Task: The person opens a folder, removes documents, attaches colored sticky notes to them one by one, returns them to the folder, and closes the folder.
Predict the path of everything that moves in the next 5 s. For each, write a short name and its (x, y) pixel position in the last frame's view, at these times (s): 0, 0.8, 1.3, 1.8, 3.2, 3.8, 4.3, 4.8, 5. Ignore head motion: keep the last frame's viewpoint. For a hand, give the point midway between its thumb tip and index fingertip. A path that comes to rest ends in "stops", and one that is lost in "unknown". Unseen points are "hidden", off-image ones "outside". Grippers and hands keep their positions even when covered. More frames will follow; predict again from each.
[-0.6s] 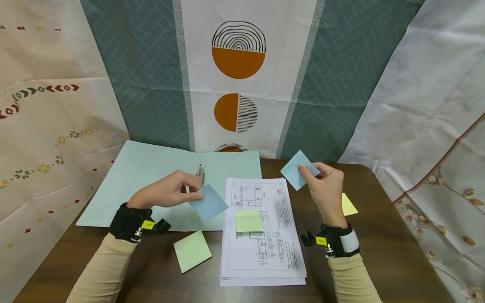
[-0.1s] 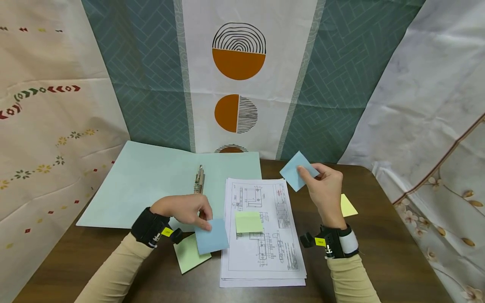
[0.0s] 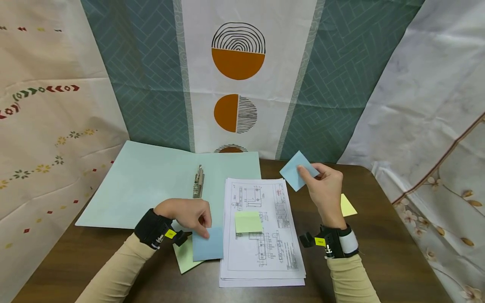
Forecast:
blue sticky note pad: (208, 243) (200, 257) (201, 258) (205, 261) stops
single blue sticky note: (299, 171) (299, 171) (298, 171) (297, 170) (267, 176) (260, 184) (254, 180) (264, 190) (269, 189)
left hand: (200, 235) (199, 245) (201, 244) (222, 197) (249, 175) (244, 176) (236, 171) (246, 181) (250, 181)
right hand: (298, 168) (298, 168) (297, 168) (296, 168) (269, 180) (259, 185) (277, 175) (273, 180) (277, 178)

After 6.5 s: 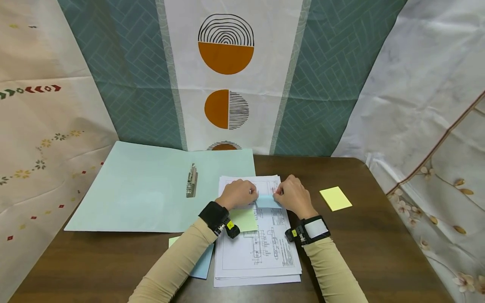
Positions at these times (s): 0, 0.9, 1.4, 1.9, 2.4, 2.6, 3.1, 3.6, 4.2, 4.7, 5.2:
left hand: (250, 198) (251, 189) (259, 208) (257, 211) (256, 210) (255, 210) (256, 211) (256, 209) (256, 211) stops
right hand: (275, 198) (278, 197) (278, 197) (270, 194) (267, 209) (271, 211) (268, 210) (278, 206) (274, 212) stops

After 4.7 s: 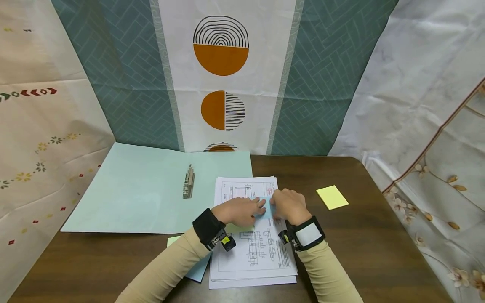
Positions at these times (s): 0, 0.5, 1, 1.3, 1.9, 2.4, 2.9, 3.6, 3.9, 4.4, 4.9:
single blue sticky note: (265, 209) (265, 208) (263, 207) (264, 206) (262, 206) (264, 203) (264, 203) (260, 199) (264, 196) (296, 188) (302, 189)
technical drawing sheet: (252, 227) (252, 227) (252, 227) (252, 227) (252, 227) (255, 221) (255, 221) (253, 217) (259, 213) (289, 206) (295, 206)
left hand: (258, 214) (256, 212) (251, 213) (256, 219) (243, 192) (226, 175) stops
right hand: (271, 212) (271, 213) (271, 214) (271, 213) (268, 207) (269, 184) (268, 196) (265, 196) (270, 193) (303, 185) (312, 186)

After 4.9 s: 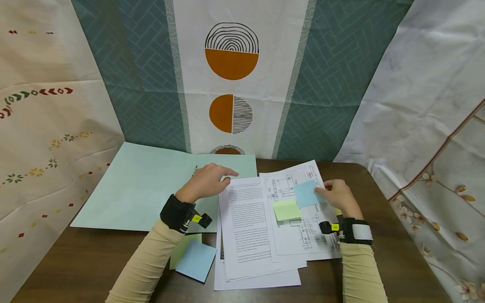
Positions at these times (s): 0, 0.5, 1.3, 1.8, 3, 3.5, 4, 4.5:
yellow sticky note pad: (337, 203) (337, 203) (336, 203) (338, 203) (348, 182) (343, 166) (293, 171) (266, 182)
left hand: (231, 177) (232, 178) (232, 178) (232, 179) (231, 178) (235, 174) (246, 169) (252, 183)
right hand: (317, 190) (321, 183) (339, 200) (341, 208) (346, 186) (335, 167) (285, 173) (259, 185)

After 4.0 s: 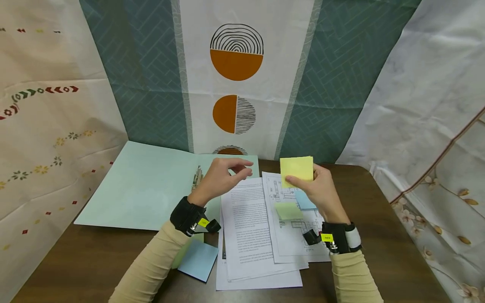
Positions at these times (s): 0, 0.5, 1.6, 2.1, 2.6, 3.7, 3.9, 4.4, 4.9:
yellow sticky note pad: (297, 172) (270, 182) (261, 195) (262, 195) (263, 195) (266, 181) (257, 190) (247, 167) (258, 174)
left hand: (249, 170) (255, 183) (251, 192) (250, 192) (251, 191) (246, 170) (253, 183) (238, 164) (248, 170)
right hand: (288, 174) (262, 186) (266, 193) (267, 192) (267, 192) (274, 188) (266, 193) (273, 185) (263, 189)

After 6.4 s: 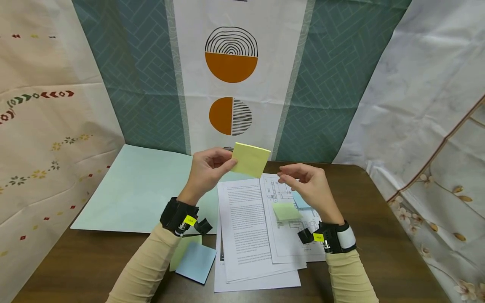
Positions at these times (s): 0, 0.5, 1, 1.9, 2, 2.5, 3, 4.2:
yellow sticky note pad: (249, 160) (266, 174) (261, 179) (259, 183) (256, 180) (235, 158) (249, 171) (256, 179)
left hand: (232, 161) (250, 176) (252, 182) (254, 186) (252, 183) (233, 162) (247, 180) (252, 186)
right hand: (279, 174) (273, 182) (270, 184) (266, 187) (266, 181) (269, 170) (257, 174) (260, 178)

